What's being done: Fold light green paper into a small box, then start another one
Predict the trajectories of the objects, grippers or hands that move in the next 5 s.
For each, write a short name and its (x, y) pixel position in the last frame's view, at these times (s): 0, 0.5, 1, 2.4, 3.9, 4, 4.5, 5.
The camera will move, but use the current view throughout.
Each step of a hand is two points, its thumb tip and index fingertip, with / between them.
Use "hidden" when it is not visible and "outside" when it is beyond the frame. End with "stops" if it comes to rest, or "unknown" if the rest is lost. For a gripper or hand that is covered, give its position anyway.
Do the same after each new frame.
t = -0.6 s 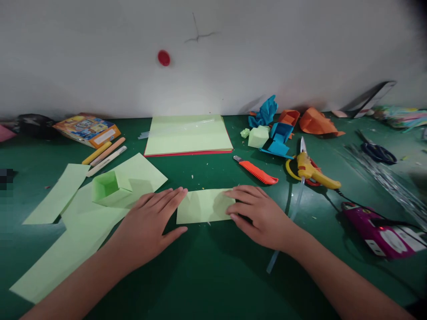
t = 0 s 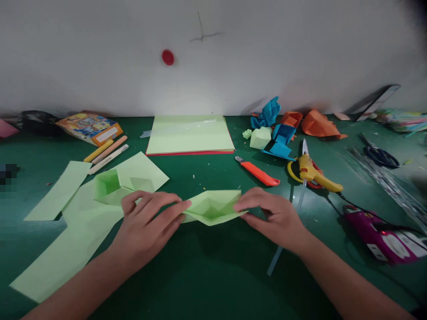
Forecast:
light green origami paper square: (211, 207) (203, 214) (203, 215) (202, 210) (203, 209) (203, 209) (203, 208) (206, 204)
left hand: (175, 214)/(188, 204) (194, 255)/(207, 225) (189, 243)/(209, 218) (191, 259)/(214, 247) (195, 254)/(213, 253) (194, 254)/(213, 253) (195, 253)/(206, 250) (183, 229)/(198, 232)
right hand: (242, 212)/(234, 209) (231, 239)/(223, 240) (212, 224)/(214, 225) (207, 213)/(215, 213) (231, 218)/(218, 181) (236, 213)/(222, 177) (238, 200)/(225, 188) (238, 211)/(226, 215)

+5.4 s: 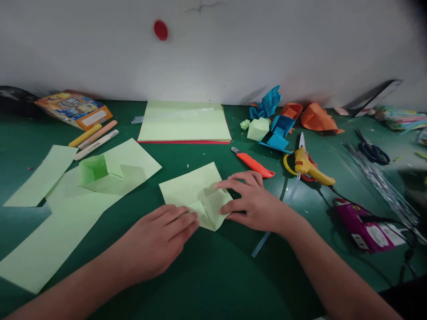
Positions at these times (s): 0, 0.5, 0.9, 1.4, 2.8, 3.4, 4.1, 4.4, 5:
light green origami paper square: (197, 196) (204, 203) (207, 208) (204, 206) (205, 204) (204, 204) (206, 205) (206, 205) (197, 202)
left hand: (182, 234)/(197, 226) (175, 226)/(192, 223) (184, 255)/(206, 242) (183, 254)/(206, 242) (188, 260)/(211, 243) (185, 256)/(212, 242) (184, 256)/(211, 245) (184, 255)/(208, 246) (184, 246)/(194, 240)
right hand: (225, 214)/(222, 216) (230, 226)/(229, 228) (235, 235)/(233, 242) (219, 210)/(207, 208) (213, 208)/(202, 207) (218, 236)/(211, 237) (240, 207)/(235, 213) (244, 203)/(235, 202) (236, 193)/(227, 192)

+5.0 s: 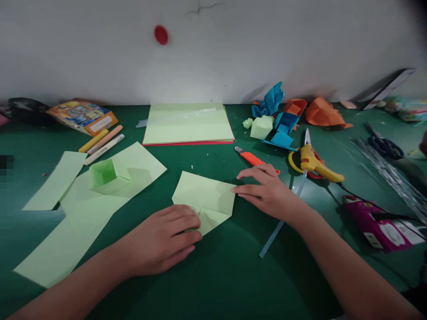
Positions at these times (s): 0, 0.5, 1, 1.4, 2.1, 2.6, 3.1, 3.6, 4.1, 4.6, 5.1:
left hand: (193, 245)/(202, 239) (186, 226)/(200, 221) (188, 229)/(204, 221) (197, 241)/(209, 220) (205, 250)/(217, 225) (202, 250)/(219, 232) (203, 250)/(223, 233) (204, 252)/(222, 233) (203, 251)/(222, 231) (202, 249)/(221, 232) (202, 257)/(218, 236)
right hand: (242, 193)/(233, 192) (242, 200)/(234, 199) (226, 223)/(221, 222) (219, 210)/(203, 197) (220, 205)/(206, 196) (219, 205)/(207, 196) (220, 204)/(208, 196) (220, 203)/(208, 196) (226, 228)/(219, 228) (236, 211)/(233, 216) (251, 189)/(239, 191)

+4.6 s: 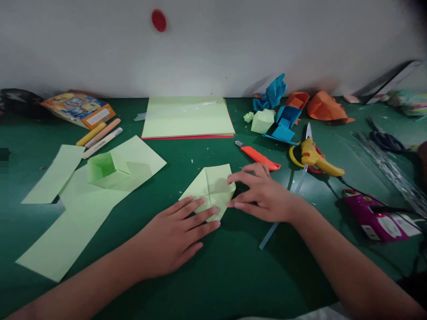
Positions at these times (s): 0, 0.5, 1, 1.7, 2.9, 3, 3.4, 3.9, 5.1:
light green origami paper square: (209, 193) (211, 194) (210, 203) (211, 207) stops
left hand: (202, 241)/(221, 225) (202, 248)/(218, 228) (187, 234)/(195, 234) (184, 221)/(194, 219) (195, 229)/(203, 222) (197, 230)/(205, 221) (196, 231)/(206, 223) (197, 244)/(216, 237) (188, 244)/(206, 242)
right hand: (236, 204)/(232, 209) (251, 183)/(239, 185) (248, 189)/(232, 196) (240, 217)/(228, 225) (215, 212)/(205, 191) (215, 212)/(205, 192) (214, 209)/(204, 193) (210, 210)/(204, 192) (228, 210)/(209, 200)

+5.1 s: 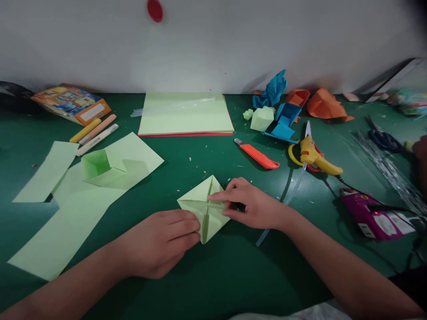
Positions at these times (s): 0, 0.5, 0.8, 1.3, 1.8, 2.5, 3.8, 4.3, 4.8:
left hand: (186, 244)/(204, 241) (189, 246)/(212, 241) (190, 247)/(211, 240) (189, 243)/(210, 238) (188, 246)/(212, 243) (190, 244)/(213, 239) (189, 254)/(214, 244) (187, 250)/(206, 246) (194, 250)/(207, 247)
right hand: (226, 209)/(207, 199) (221, 207)/(206, 201) (223, 205)/(205, 200) (219, 212)/(205, 200) (218, 210)/(205, 198) (216, 212)/(207, 201) (227, 214)/(212, 185) (227, 216)/(211, 199) (226, 216)/(211, 198)

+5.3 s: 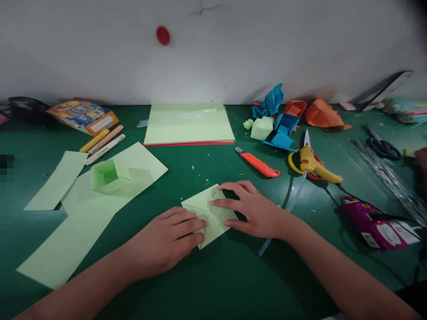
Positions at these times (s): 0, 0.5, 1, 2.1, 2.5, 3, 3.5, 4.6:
light green origami paper square: (209, 212) (206, 203) (205, 200) (204, 202) (205, 201) (203, 197) (205, 196) (207, 192)
left hand: (195, 242)/(205, 241) (193, 228)/(202, 214) (191, 221)/(201, 217) (186, 220)/(197, 219) (185, 212)/(192, 212) (178, 204)/(191, 195) (183, 209)/(197, 191) (187, 219)/(204, 209)
right hand: (226, 223)/(211, 204) (221, 213)/(211, 192) (217, 221)/(207, 196) (217, 218)/(208, 211) (221, 207)/(216, 205) (223, 200)/(215, 197) stops

